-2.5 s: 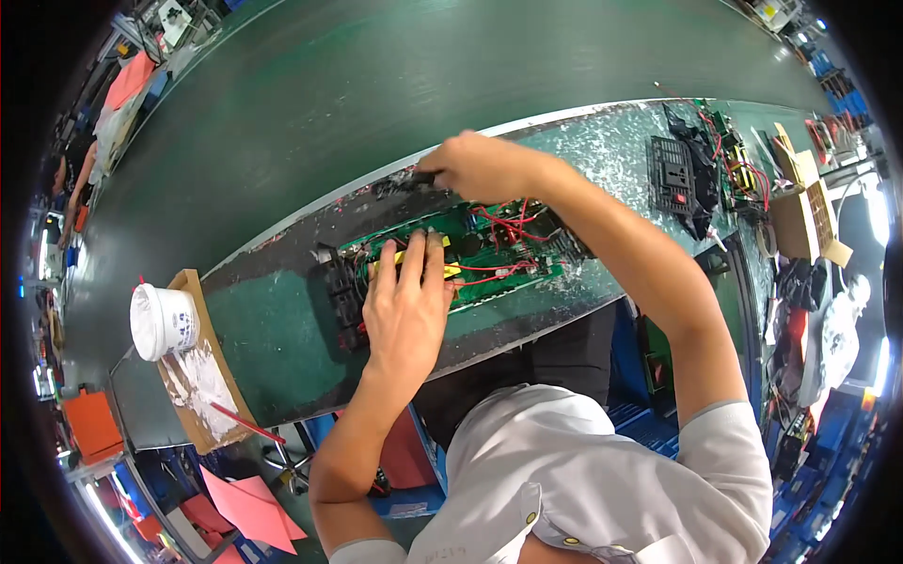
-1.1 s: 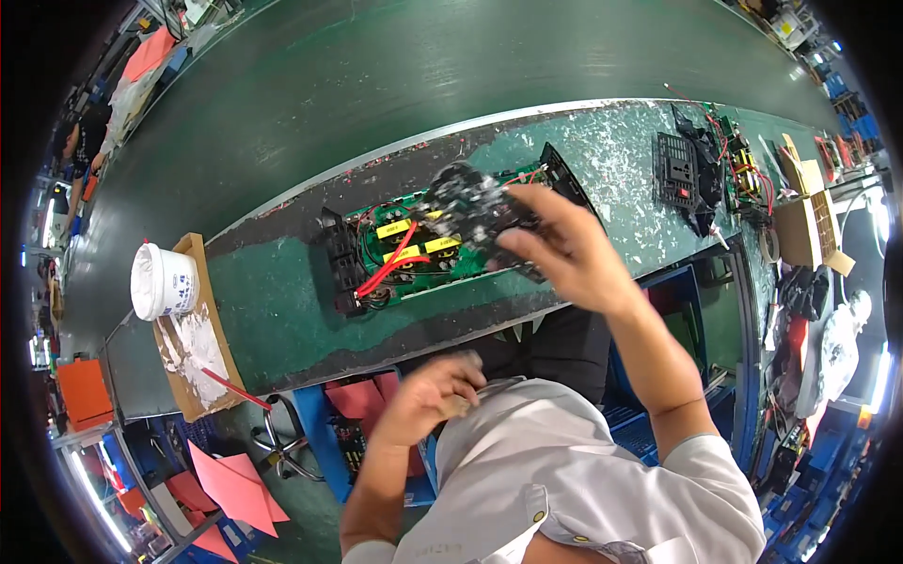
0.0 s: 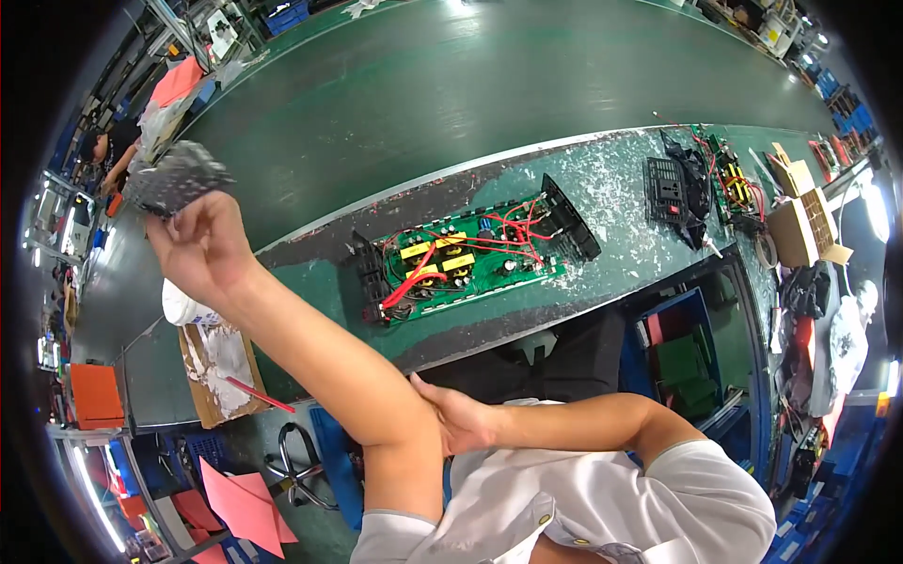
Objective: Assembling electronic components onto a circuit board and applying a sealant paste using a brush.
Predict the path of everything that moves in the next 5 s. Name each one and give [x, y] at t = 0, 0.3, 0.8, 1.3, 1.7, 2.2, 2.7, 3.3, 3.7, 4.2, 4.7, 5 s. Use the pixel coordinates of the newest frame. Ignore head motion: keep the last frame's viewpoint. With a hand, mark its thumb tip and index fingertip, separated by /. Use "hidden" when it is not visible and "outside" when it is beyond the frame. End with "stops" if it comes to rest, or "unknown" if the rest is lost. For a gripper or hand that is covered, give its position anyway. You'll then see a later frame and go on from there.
black paste-speckled plastic plate: [178, 178] [154, 210] [100, 267] [367, 288] [486, 340] [510, 323] [507, 293] [257, 206] [147, 181] [94, 228] [218, 232] [500, 373]
left hand: [144, 213]/[148, 201] [116, 251]/[120, 238] [91, 298]/[98, 296] [276, 320]/[278, 277] [451, 377]/[457, 356] [447, 374]/[462, 330] [461, 377]/[495, 351] [218, 230]/[222, 228] [124, 224]/[130, 216] [88, 262]/[100, 259] [168, 268]/[179, 255] [479, 389]/[486, 375]
right hand: [412, 381]/[376, 414] [424, 408]/[384, 469] [427, 462]/[389, 509] [424, 428]/[396, 379] [504, 378]/[478, 355] [533, 349]/[524, 332] [510, 333]/[503, 330] [394, 418]/[363, 366] [399, 422]/[366, 460] [404, 421]/[358, 456] [413, 427]/[405, 415] [524, 374]/[509, 321]

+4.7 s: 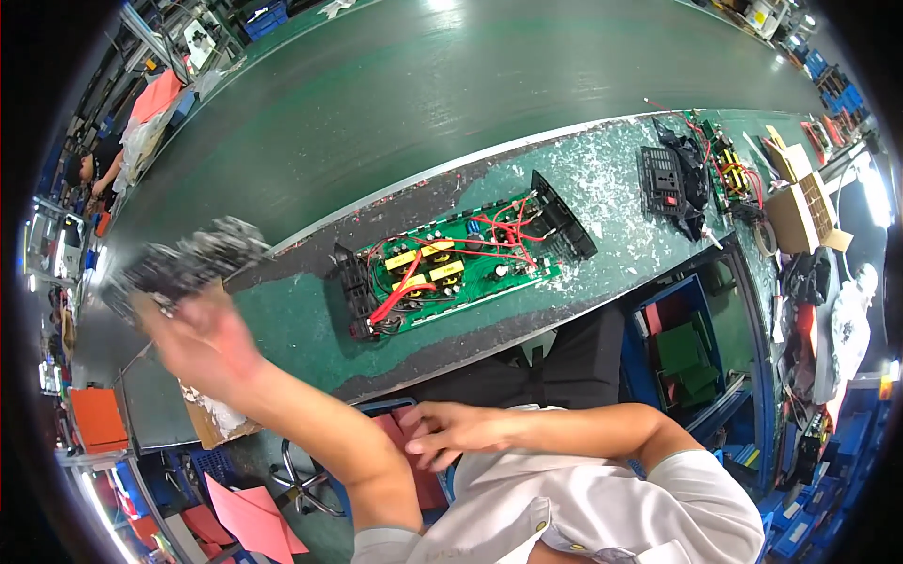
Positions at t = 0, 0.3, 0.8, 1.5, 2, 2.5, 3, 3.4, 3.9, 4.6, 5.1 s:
black paste-speckled plastic plate: [189, 264] [493, 385] [467, 350] [456, 349] [476, 335] [471, 329] [475, 310] [496, 304] [461, 338] [445, 297] [447, 295]
left hand: [144, 307]/[153, 291] [473, 402]/[479, 388] [522, 415]/[524, 397] [485, 405]/[490, 391] [550, 461]/[565, 433] [442, 354]/[428, 329] [539, 481]/[563, 456] [541, 466]/[563, 440] [522, 419]/[528, 397] [396, 312]/[390, 296] [401, 309]/[396, 293]
right hand: [408, 445]/[400, 431] [518, 384]/[498, 331] [513, 359]/[511, 344] [498, 368]/[490, 343] [505, 352]/[506, 339] [511, 339]/[501, 320] [518, 327]/[510, 304] [528, 323]/[527, 299] [498, 347]/[489, 334] [492, 293]/[490, 276] [492, 279]/[495, 267]

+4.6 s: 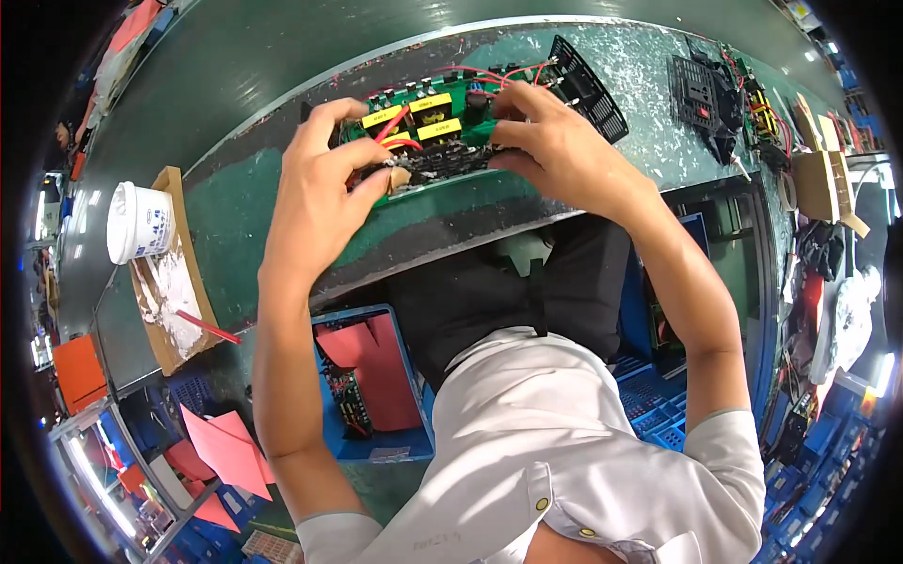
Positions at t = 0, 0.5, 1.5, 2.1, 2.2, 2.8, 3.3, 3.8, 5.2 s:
black paste-speckled plastic plate: [444, 162] [446, 159] [445, 157] [441, 156] [440, 156] [437, 163] [438, 160] [439, 162] [606, 98]
left hand: [380, 175]/[374, 155] [387, 173]/[382, 155] [402, 180]/[392, 151] [403, 172]/[390, 143] [403, 174]/[393, 144] [400, 178]/[392, 147] [398, 172]/[390, 143] [399, 174]/[388, 148] [303, 96]/[306, 89]
right hand: [503, 165]/[503, 144] [503, 152]/[509, 138] [500, 162]/[513, 142] [499, 155]/[511, 138] [499, 155]/[511, 139] [500, 158]/[501, 139] [495, 154]/[496, 135] [496, 152]/[492, 135] [658, 127]/[673, 109]

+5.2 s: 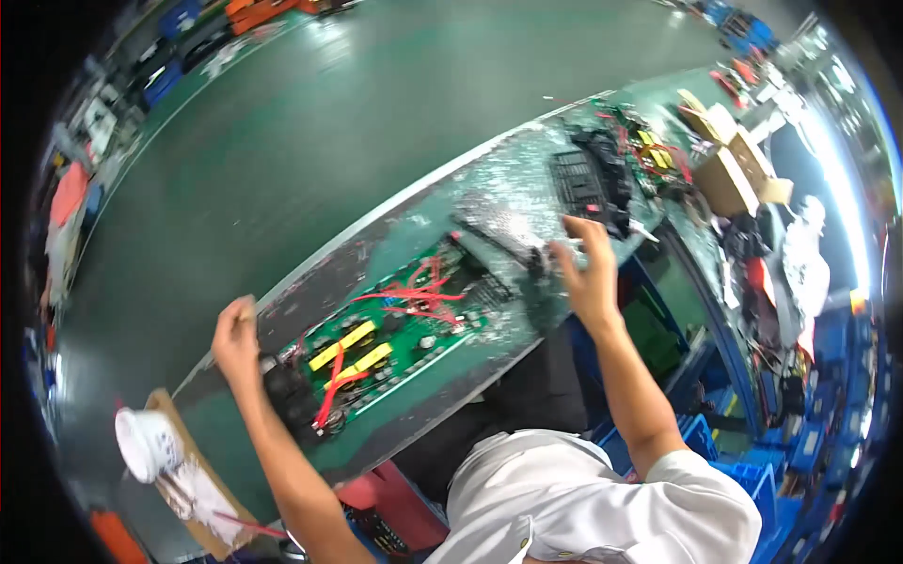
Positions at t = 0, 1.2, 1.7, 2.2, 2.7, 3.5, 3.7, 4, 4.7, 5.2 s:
red-handled brush: hidden [235, 534] [160, 494] [155, 417] [161, 426] [150, 427] [161, 435] [164, 427] [147, 446] [361, 123]
left hand: [244, 312]/[243, 303] [268, 291]/[270, 293] [298, 258]/[293, 263] [315, 226]/[305, 233] [302, 249]/[291, 252] [299, 251]/[288, 255] [300, 249]/[289, 251] [293, 249]/[289, 263] [286, 258]/[280, 257] [294, 310]/[282, 287]
right hand: [553, 244]/[563, 219] [252, 401]/[212, 417] [182, 500]/[171, 495] [155, 412]/[160, 402] [157, 416]/[164, 408] [153, 422]/[157, 413] [166, 429]/[164, 421] [169, 423]/[168, 416] [162, 443]/[155, 438] [378, 119]/[374, 104]

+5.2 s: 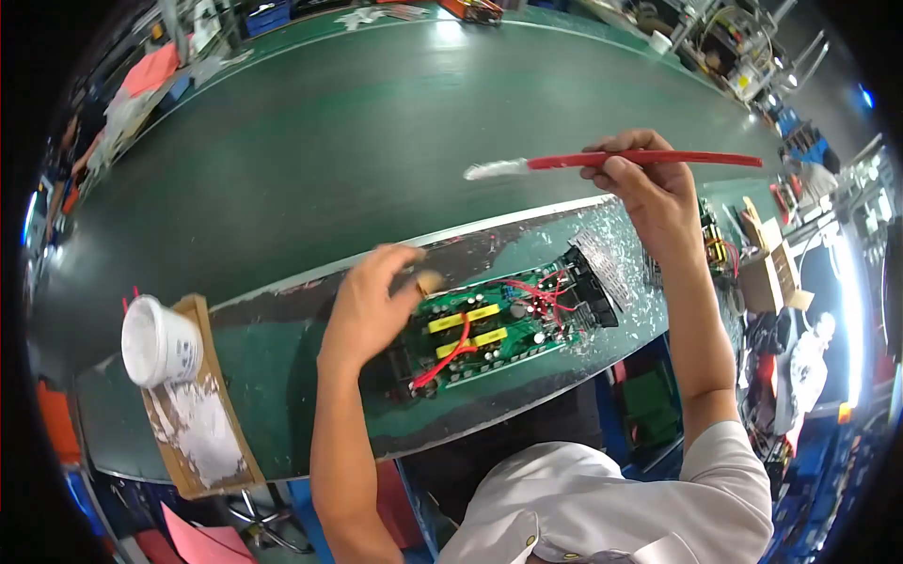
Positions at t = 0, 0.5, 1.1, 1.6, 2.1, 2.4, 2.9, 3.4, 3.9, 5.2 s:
red-handled brush: [610, 159] [602, 172] [567, 176] [588, 175] [567, 181] [575, 191] [561, 189] [557, 173] [544, 187] [483, 195]
left hand: [422, 278]/[414, 253] [467, 353]/[473, 333] [472, 364]/[474, 335] [471, 362]/[474, 336] [471, 365]/[474, 336] [466, 362]/[474, 335] [474, 358]/[475, 332] stops
right hand: [611, 160]/[607, 148] [578, 197]/[577, 196] [546, 220]/[547, 213] [571, 200]/[570, 196] [540, 222]/[542, 215] [544, 232]/[545, 223] [528, 229]/[528, 223] [535, 203]/[533, 197] [521, 221]/[517, 214] [455, 247]/[454, 235]

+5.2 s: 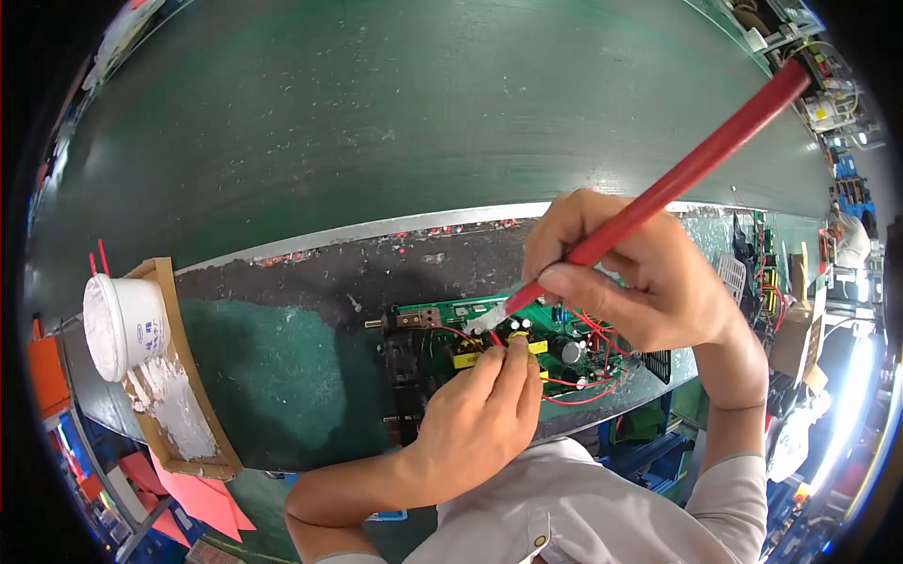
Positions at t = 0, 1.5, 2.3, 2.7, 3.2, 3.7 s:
red-handled brush: [621, 226] [710, 215] [711, 284] [591, 231] [786, 270] [719, 341]
left hand: [518, 393]/[522, 360] [513, 416]/[520, 388] [504, 393]/[527, 360] [504, 392]/[525, 353] [500, 375]/[522, 346] [496, 348]/[515, 307]
right hand: [542, 282]/[545, 262] [726, 210]/[713, 210] [673, 301]/[666, 275] [540, 287]/[535, 265] [762, 266]/[754, 232] [729, 356]/[729, 331]

